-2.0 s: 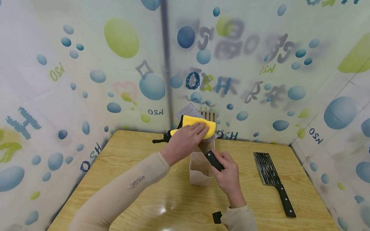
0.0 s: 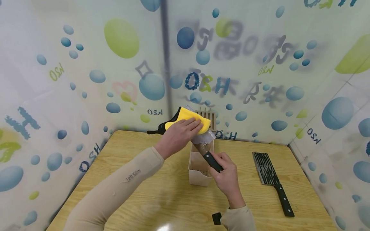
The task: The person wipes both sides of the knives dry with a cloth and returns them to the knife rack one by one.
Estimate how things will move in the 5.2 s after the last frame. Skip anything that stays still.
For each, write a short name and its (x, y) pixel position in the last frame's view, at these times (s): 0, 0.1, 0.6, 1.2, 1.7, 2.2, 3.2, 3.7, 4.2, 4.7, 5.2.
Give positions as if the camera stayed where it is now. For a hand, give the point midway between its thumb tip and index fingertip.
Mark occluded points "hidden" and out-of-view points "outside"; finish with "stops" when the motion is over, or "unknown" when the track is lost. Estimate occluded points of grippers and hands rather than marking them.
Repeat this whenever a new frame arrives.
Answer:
yellow cloth with black trim: (186, 122) (185, 121) (182, 117) (179, 115) (180, 118) (183, 124) (190, 134) (191, 139) stops
left hand: (194, 128) (194, 128) (191, 123) (188, 120) (188, 125) (192, 132) (199, 144) (201, 148) stops

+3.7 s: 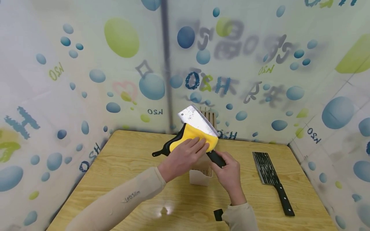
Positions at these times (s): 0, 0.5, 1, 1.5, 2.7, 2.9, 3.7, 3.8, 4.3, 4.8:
yellow cloth with black trim: (192, 139) (192, 139) (192, 139) (193, 139) (193, 136) (193, 135) (183, 126) (181, 124) (177, 121) (179, 119)
left hand: (201, 148) (200, 148) (200, 148) (202, 147) (201, 148) (201, 146) (191, 133) (189, 132) (187, 126) (187, 123)

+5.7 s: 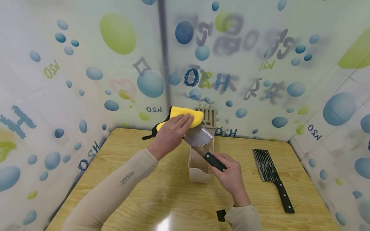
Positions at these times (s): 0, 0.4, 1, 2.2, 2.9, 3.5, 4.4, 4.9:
silver cleaver with black handle: (201, 142) (200, 142) (201, 142) (202, 139) (207, 136) (207, 138) stops
yellow cloth with black trim: (179, 119) (178, 119) (184, 125) (192, 133) (193, 132) (191, 127) (193, 120) (195, 123)
left hand: (185, 122) (185, 121) (194, 132) (200, 147) (201, 146) (200, 139) (200, 133) (202, 136)
right hand: (206, 159) (206, 159) (207, 158) (209, 158) (213, 156) (213, 157) (212, 160) (211, 160)

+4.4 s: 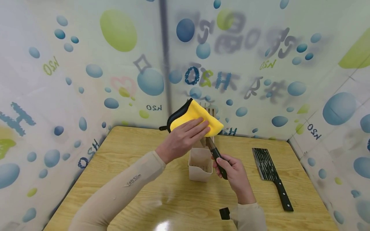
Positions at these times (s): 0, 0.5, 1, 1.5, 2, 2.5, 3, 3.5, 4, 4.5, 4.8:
yellow cloth with black trim: (194, 119) (196, 122) (198, 128) (196, 126) (189, 120) (184, 115) (181, 113) (175, 114) (168, 116) (162, 125) (161, 131)
left hand: (201, 131) (203, 135) (205, 140) (202, 138) (196, 130) (190, 123) (186, 120) (179, 117) (170, 119) (164, 128) (163, 134)

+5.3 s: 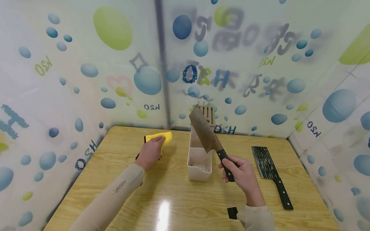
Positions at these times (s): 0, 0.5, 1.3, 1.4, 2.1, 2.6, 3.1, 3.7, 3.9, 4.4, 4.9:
silver cleaver with black handle: (211, 139) (214, 138) (220, 134) (221, 132) (225, 126) (228, 121) (230, 118) (231, 115) (230, 114) (228, 111) (224, 106)
yellow cloth with black trim: (157, 141) (157, 146) (155, 150) (155, 151) stops
left hand: (160, 142) (160, 146) (161, 147) (162, 146) (185, 139) (195, 145) stops
right hand: (218, 161) (222, 158) (229, 151) (230, 149) (234, 143) (239, 137) (240, 130) (239, 121) (237, 117) (237, 111) (237, 97)

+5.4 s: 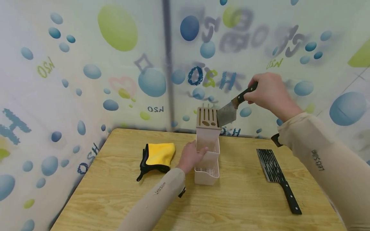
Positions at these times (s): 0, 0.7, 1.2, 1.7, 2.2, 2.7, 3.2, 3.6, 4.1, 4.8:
silver cleaver with black handle: (231, 108) (229, 105) (227, 105) (225, 106) (223, 108) (222, 109) (221, 109) (220, 110) stops
right hand: (245, 93) (239, 88) (236, 87) (231, 88) (228, 88) (224, 88) (222, 92) (221, 95) (220, 97) (219, 98)

